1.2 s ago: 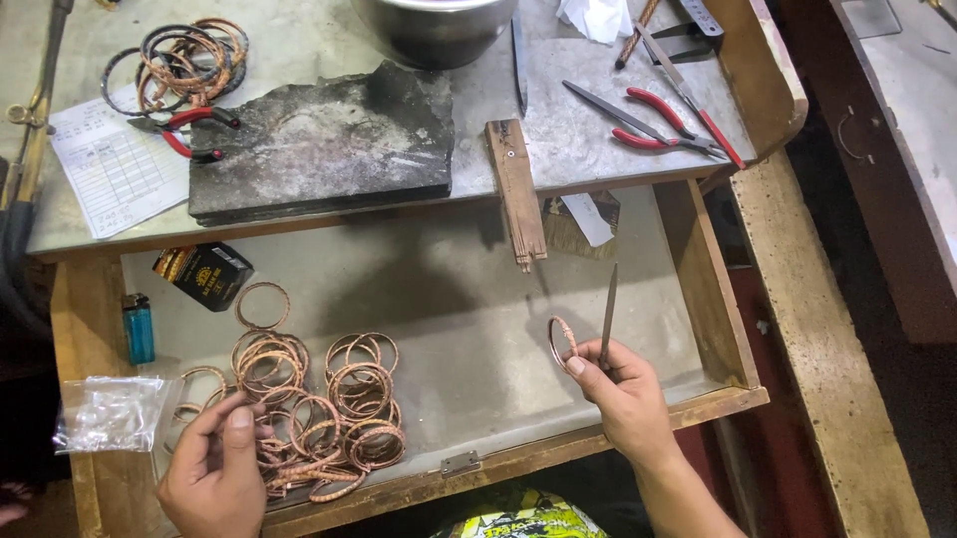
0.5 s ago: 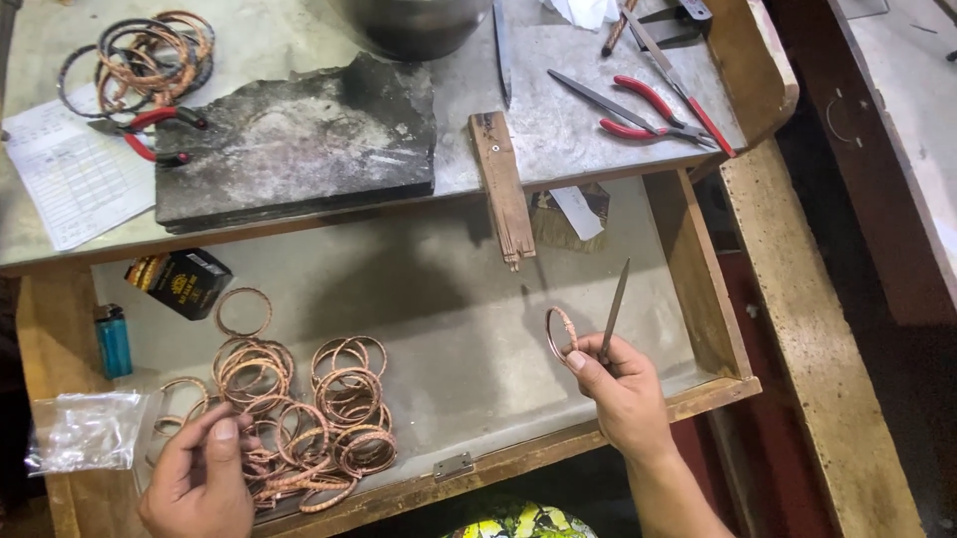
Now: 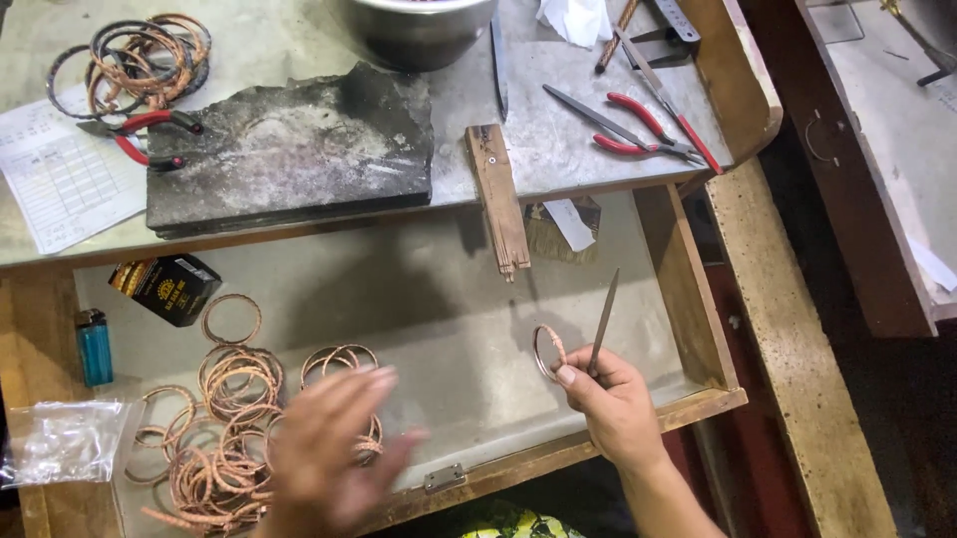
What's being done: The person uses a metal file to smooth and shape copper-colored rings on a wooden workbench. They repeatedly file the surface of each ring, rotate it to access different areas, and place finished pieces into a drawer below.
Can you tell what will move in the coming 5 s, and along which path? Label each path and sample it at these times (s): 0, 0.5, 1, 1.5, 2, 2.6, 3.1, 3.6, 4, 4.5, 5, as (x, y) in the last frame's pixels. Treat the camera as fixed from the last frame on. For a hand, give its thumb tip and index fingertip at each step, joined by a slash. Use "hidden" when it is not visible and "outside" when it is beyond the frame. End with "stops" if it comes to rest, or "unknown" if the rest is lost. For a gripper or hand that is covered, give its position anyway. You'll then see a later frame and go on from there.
twisted copper ring: (549, 353) (540, 279) (530, 267) (531, 264) (530, 266) (529, 264) (530, 252) stops
slim metal hand file: (603, 324) (598, 217) (631, 308) (586, 293) (586, 283) (564, 267) (571, 268) (578, 268) (584, 269) (545, 258) hidden
left hand: (425, 436)/(390, 384) (558, 314)/(544, 233) (556, 308)/(531, 227) (550, 301)/(537, 245) (545, 301)/(542, 251) (546, 286)/(544, 253) (546, 279)/(545, 232) (555, 279)/(537, 223) stops
right hand: (564, 373)/(557, 370) (557, 285)/(558, 288) (644, 306)/(632, 290) (624, 305)/(612, 292) (622, 290)/(604, 275) (585, 275)/(566, 268) (589, 265)/(569, 257) (576, 265)/(557, 259) (610, 267)/(594, 270) (561, 266)/(547, 259) (546, 268)/(540, 266)

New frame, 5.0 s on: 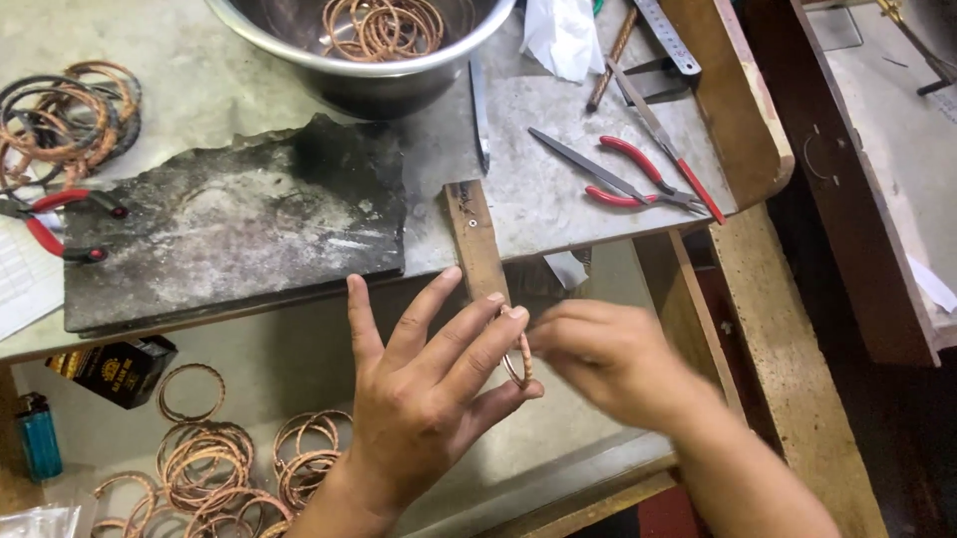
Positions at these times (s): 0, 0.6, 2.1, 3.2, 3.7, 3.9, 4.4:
slim metal hand file: hidden hidden (571, 352) hidden (541, 343) (567, 358) hidden
right hand: (537, 351)/(530, 350) (546, 338)/(536, 343) (598, 363)/(579, 359) (544, 334)/(532, 336) (557, 350)/(543, 344) (602, 364)/(587, 360) (550, 328)/(531, 334)

